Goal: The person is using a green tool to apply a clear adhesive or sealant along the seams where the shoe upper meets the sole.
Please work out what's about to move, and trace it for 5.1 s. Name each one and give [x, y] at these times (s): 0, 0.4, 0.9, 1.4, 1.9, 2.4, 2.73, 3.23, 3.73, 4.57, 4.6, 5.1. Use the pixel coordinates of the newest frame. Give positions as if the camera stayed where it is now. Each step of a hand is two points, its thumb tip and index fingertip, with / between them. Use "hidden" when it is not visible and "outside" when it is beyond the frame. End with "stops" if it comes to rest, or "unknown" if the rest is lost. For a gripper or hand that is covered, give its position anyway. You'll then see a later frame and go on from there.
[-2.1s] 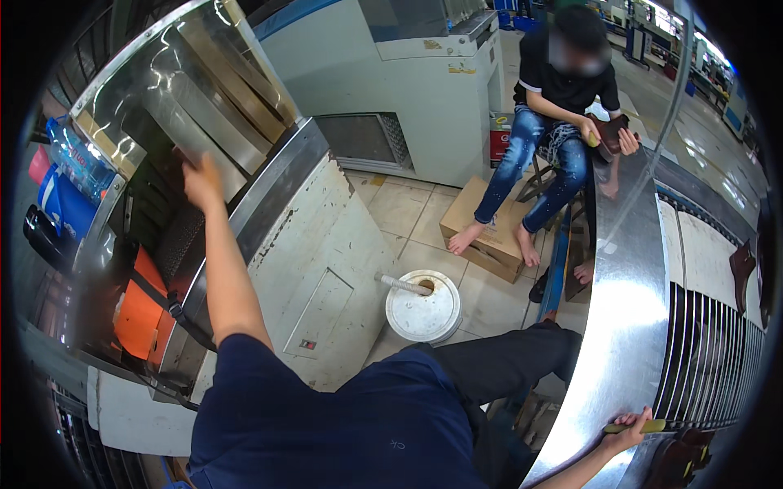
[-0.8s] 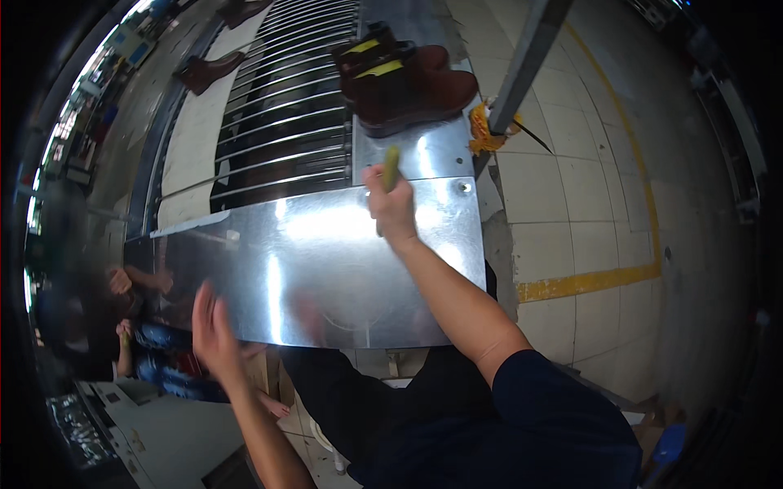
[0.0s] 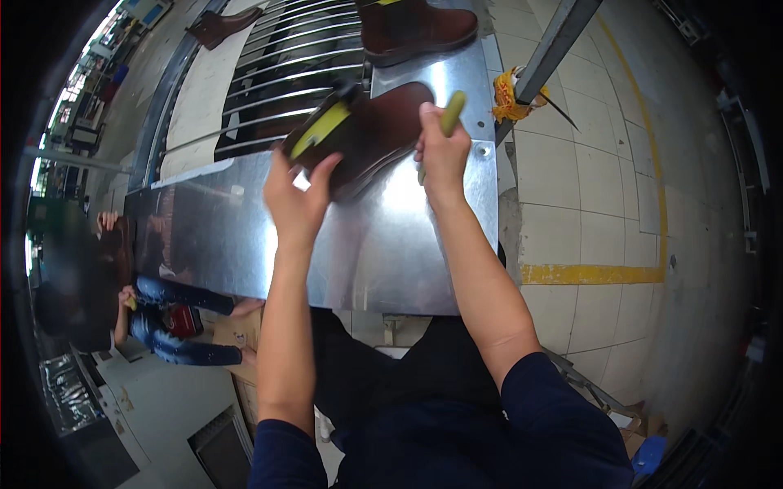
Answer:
green stick tool: [442, 132] [317, 205] [400, 203] [350, 228] [325, 220] [314, 216] [338, 226] [370, 216] [429, 241] [219, 205] [214, 207] [268, 102]
brown leather ankle boot: [361, 137] [302, 249] [286, 299] [299, 330] [296, 327] [292, 322] [292, 319] [297, 304] [330, 297] [340, 281] [340, 282] [333, 264]
left hand: [338, 157]/[305, 140] [330, 317]/[287, 293] [297, 314]/[261, 279] [303, 352]/[283, 334] [292, 345]/[276, 329] [306, 347]/[273, 320] [306, 345]/[274, 308] [301, 328]/[278, 298] [322, 328]/[324, 305] [352, 325]/[353, 302] [352, 324]/[353, 302] [345, 286]/[330, 253]
right hand: [421, 110]/[418, 119] [293, 223]/[291, 210] [365, 191]/[370, 168] [325, 213]/[318, 195] [312, 190]/[309, 212] [291, 202]/[297, 219] [317, 201]/[321, 227] [345, 193]/[346, 212] [403, 222]/[401, 239] [207, 218]/[223, 213] [204, 224]/[219, 219] [231, 82]/[242, 97]

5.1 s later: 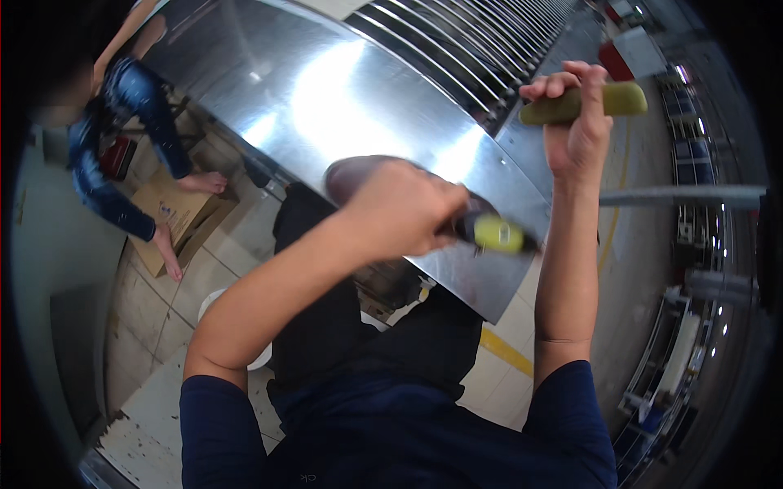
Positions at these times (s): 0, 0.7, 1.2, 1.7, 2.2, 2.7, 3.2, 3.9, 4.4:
green stick tool: [582, 104] [509, 127] [511, 166] [532, 244] [521, 269] [516, 234] [556, 225] [549, 221] [546, 208]
brown leather ankle boot: [428, 208] [415, 181] [413, 189] [443, 195] [448, 196] [438, 194] [400, 193] [390, 210] [401, 215]
left hand: [434, 234]/[447, 199] [404, 175]/[403, 155] [406, 179]/[402, 163] [462, 205]/[420, 161] [422, 94]/[435, 84] [406, 89]/[428, 96] [335, 169]/[320, 129] [343, 224]/[321, 178] [356, 245]/[345, 207]
right hand: [593, 76]/[559, 70] [517, 97]/[495, 103] [510, 130]/[501, 149] [528, 215]/[514, 234] [532, 246]/[521, 239] [517, 209]/[511, 211] [564, 199]/[541, 201] [551, 199]/[531, 212] [554, 184]/[535, 195]

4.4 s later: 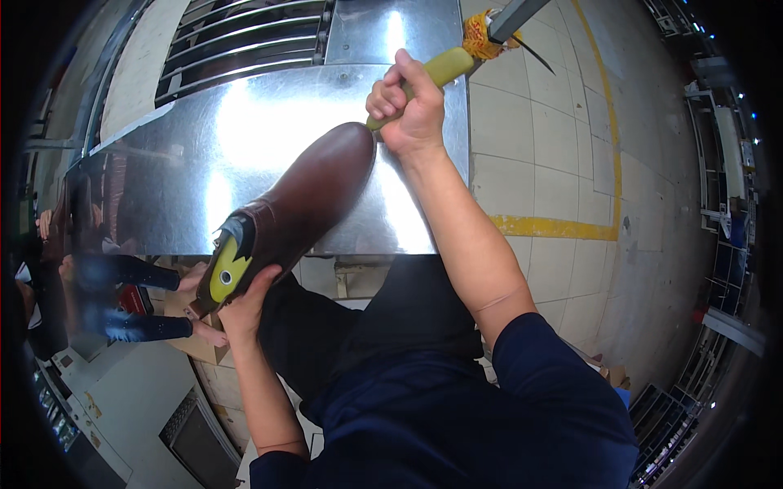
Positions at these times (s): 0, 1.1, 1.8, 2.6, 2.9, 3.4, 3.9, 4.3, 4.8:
green stick tool: [421, 86] [425, 98] [420, 127] [340, 74] [338, 83] [333, 87] [341, 84] [352, 68] [338, 92]
brown leather ankle boot: [294, 210] [301, 222] [288, 232] outside outside outside outside outside hidden
left hand: [270, 268]/[240, 246] [292, 265]/[252, 234] [296, 265]/[264, 243] outside outside outside outside outside outside
right hand: [403, 53]/[395, 84] [418, 69]/[408, 98] [403, 100]/[394, 110] [312, 61]/[312, 65] [302, 74]/[306, 70] [292, 90]/[306, 60] [304, 74]/[310, 61] [319, 58]/[323, 53] [309, 87]/[317, 87]

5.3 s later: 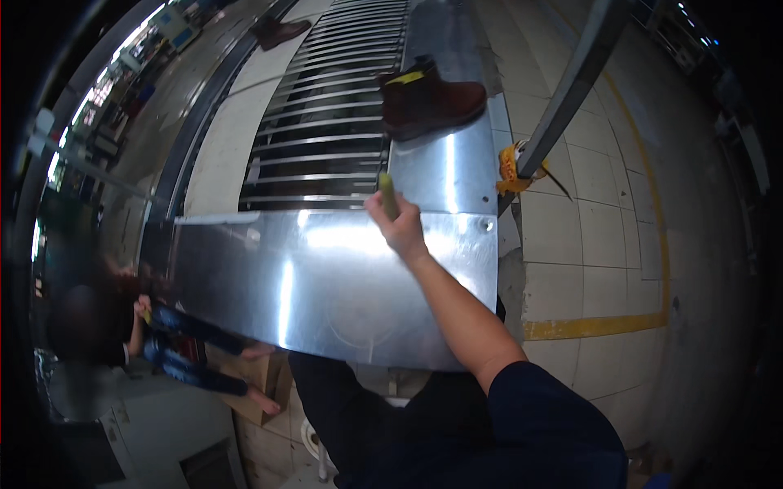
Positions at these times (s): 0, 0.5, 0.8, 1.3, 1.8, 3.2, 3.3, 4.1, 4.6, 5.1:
green stick tool: [389, 202] [398, 197] [401, 199] [399, 192] [402, 186] [398, 213] [375, 232] [354, 295] [364, 294] [354, 282]
brown leather ankle boot: [428, 101] [428, 101] [423, 104] [295, 287] [305, 305] [321, 367] [322, 362] [320, 369] [310, 365] [306, 357]
left hand: outside [388, 121]/[356, 97] [406, 119]/[385, 112] [299, 319]/[277, 321] [256, 342]/[273, 328] [326, 388]/[292, 363] [330, 388]/[294, 357] [319, 386]/[294, 361] [325, 392]/[291, 352] [317, 375]/[290, 349]
right hand: [370, 205]/[375, 205] [379, 196]/[382, 200] [382, 197]/[386, 203] [380, 192]/[386, 199] [381, 191]/[386, 196] [375, 199]/[374, 194] [353, 218]/[350, 208] [338, 270]/[339, 273] [359, 261]/[353, 275] [340, 257]/[336, 271]

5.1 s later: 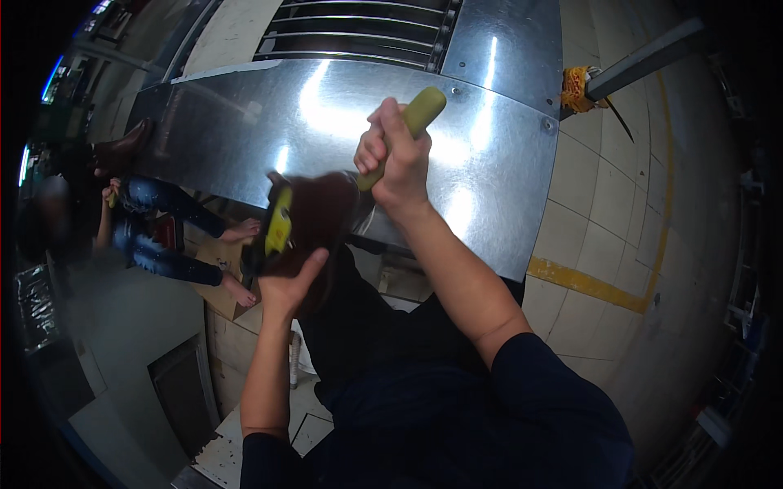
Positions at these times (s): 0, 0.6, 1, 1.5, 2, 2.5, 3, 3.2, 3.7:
green stick tool: [401, 137] [339, 101] [332, 97] [342, 124] [410, 251] [461, 352] [521, 233] [503, 193] [381, 80]
brown leather ankle boot: [306, 232] [317, 215] [322, 211] [324, 210] [340, 207] [375, 173] [387, 209] [384, 209] [399, 206]
left hand: [319, 254]/[288, 221] [287, 202]/[296, 192] [290, 201]/[299, 191] [292, 197]/[304, 195] [300, 189]/[308, 188] [370, 208]/[367, 170] [357, 241]/[377, 214] [362, 249]/[379, 219] [370, 257]/[394, 229]
right hand: [393, 101]/[379, 121] [309, 82]/[316, 97] [305, 77]/[311, 95] [312, 95]/[323, 129] [396, 240]/[401, 256] [424, 353]/[423, 338] [512, 206]/[497, 203] [486, 160]/[475, 164] [349, 62]/[362, 77]

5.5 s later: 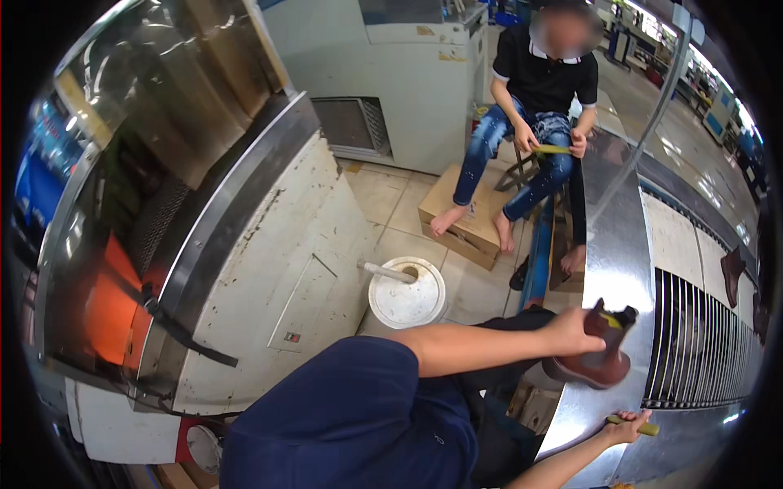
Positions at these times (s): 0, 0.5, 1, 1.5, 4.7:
green stick tool: [633, 424] [630, 415] [629, 421] [628, 423] [596, 432]
brown leather ankle boot: [593, 348] [193, 147] [163, 160] [150, 162] hidden
left hand: [599, 354]/[603, 328] [197, 138]/[173, 147] [169, 156]/[156, 174] [162, 158]/[146, 177] [631, 315]/[637, 310]
right hand: [651, 411]/[648, 409] [648, 402]/[645, 401] [646, 408]/[644, 405] [642, 407]/[651, 422] [573, 436]/[591, 445]

